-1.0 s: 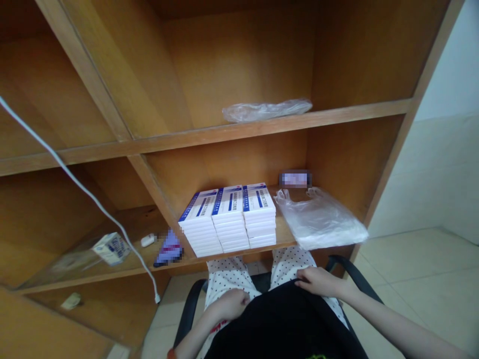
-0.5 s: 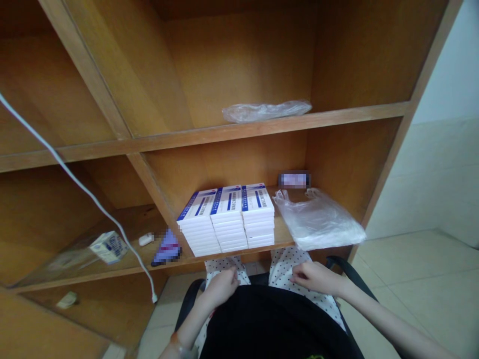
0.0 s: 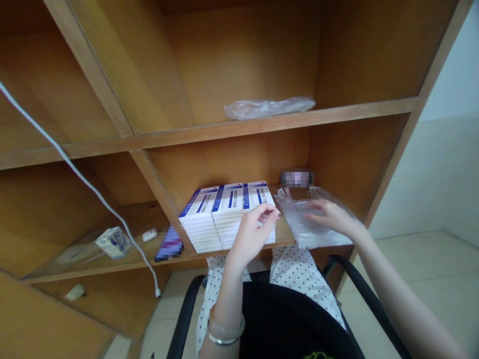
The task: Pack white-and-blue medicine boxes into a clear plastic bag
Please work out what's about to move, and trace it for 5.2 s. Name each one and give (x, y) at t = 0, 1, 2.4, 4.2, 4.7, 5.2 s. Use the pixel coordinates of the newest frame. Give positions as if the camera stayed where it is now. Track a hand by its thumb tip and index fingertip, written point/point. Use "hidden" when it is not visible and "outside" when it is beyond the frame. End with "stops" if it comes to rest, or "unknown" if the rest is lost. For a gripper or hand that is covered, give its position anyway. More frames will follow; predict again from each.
clear plastic bag: (318, 223) (325, 222) (329, 232) (323, 233) (364, 250) (336, 225)
left hand: (275, 214)/(280, 219) (302, 215)/(291, 202) (303, 209)/(310, 209) (271, 209)/(288, 217) (315, 262)/(322, 263) (304, 237)/(321, 247)
right hand: (306, 214)/(305, 209) (317, 204)/(313, 206) (310, 209)/(300, 211) (362, 234)/(336, 224) (463, 229)/(432, 232) unknown

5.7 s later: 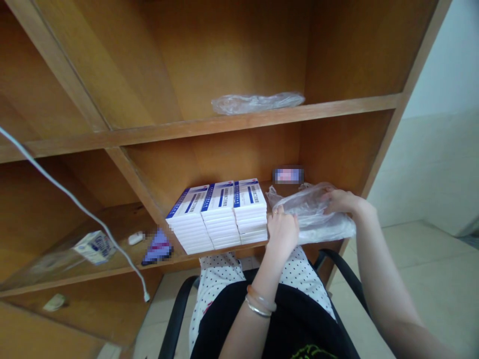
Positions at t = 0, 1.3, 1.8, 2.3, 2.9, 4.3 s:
small stack of white-and-blue medicine boxes: (249, 199) (249, 199) (249, 199) (249, 193) (248, 196) (295, 187)
left hand: (297, 215)/(291, 222) (287, 226)/(284, 211) (292, 205)/(299, 203) (265, 213)/(259, 196) (265, 209)/(259, 183) (307, 196)/(300, 184)
right hand: (327, 211)/(320, 201) (321, 219)/(314, 207) (311, 209)/(309, 202) (301, 187)/(297, 183) (261, 195)/(252, 193) (314, 179)/(314, 156)

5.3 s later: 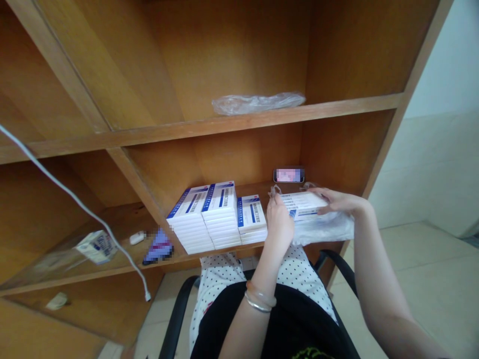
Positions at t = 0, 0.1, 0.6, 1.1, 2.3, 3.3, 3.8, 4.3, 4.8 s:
clear plastic bag: (314, 221) (314, 221) (315, 222) (313, 222) (310, 223) (299, 216) (305, 216) (307, 213) (311, 211)
left hand: (286, 211)/(284, 193) (281, 213)/(279, 197) (275, 211)/(278, 201) (278, 218)/(281, 215) (280, 209)/(282, 208) (268, 201)/(270, 199) (272, 212)/(275, 205) (264, 202)/(270, 199) (273, 206)/(271, 201)
right hand: (319, 214)/(307, 191) (319, 214)/(308, 191) (330, 212)/(322, 193) (315, 209)/(312, 186) (306, 217)/(299, 192) (305, 215)/(301, 191) (312, 198)/(313, 191) (335, 205)/(325, 204) (342, 201)/(327, 196)

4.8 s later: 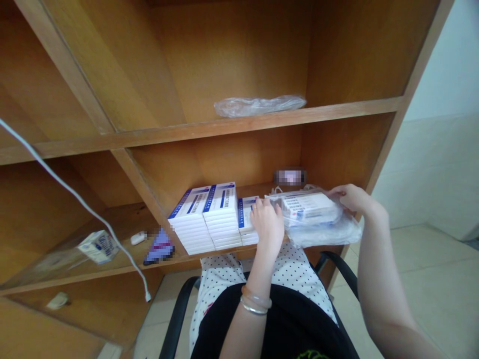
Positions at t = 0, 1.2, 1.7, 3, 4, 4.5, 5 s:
clear plastic bag: (311, 211) (311, 208) (308, 207) (314, 210) (319, 218) stops
small stack of white-and-blue medicine boxes: (310, 209) (310, 209) (310, 209) (314, 217) (318, 220) stops
left hand: (274, 206)/(271, 201) (272, 204)/(275, 200) (276, 208)/(278, 202) (296, 184)/(287, 170) (310, 197)/(316, 184) (312, 197)/(307, 183) (312, 199)/(308, 189)
right hand: (342, 202)/(327, 197) (335, 189)/(337, 194) (319, 198)/(336, 199) (334, 168)/(336, 159) (312, 194)/(309, 198) (316, 186)/(313, 192) (316, 196)/(310, 196)

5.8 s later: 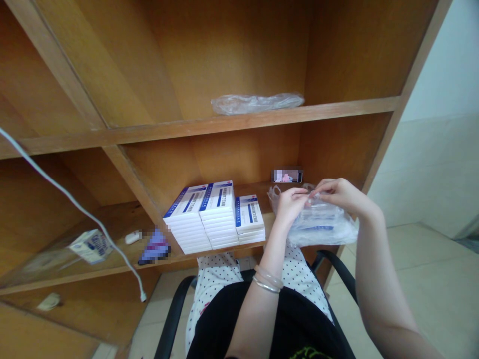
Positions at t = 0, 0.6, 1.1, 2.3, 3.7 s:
left hand: (308, 198)/(310, 192) (307, 197)/(312, 194) (296, 193)/(299, 191) (300, 192)/(301, 189) (302, 199)/(304, 198)
right hand: (315, 197)/(310, 199) (316, 197)/(312, 198) (319, 206)/(325, 210) (315, 201)/(317, 206) (301, 201)/(299, 204)

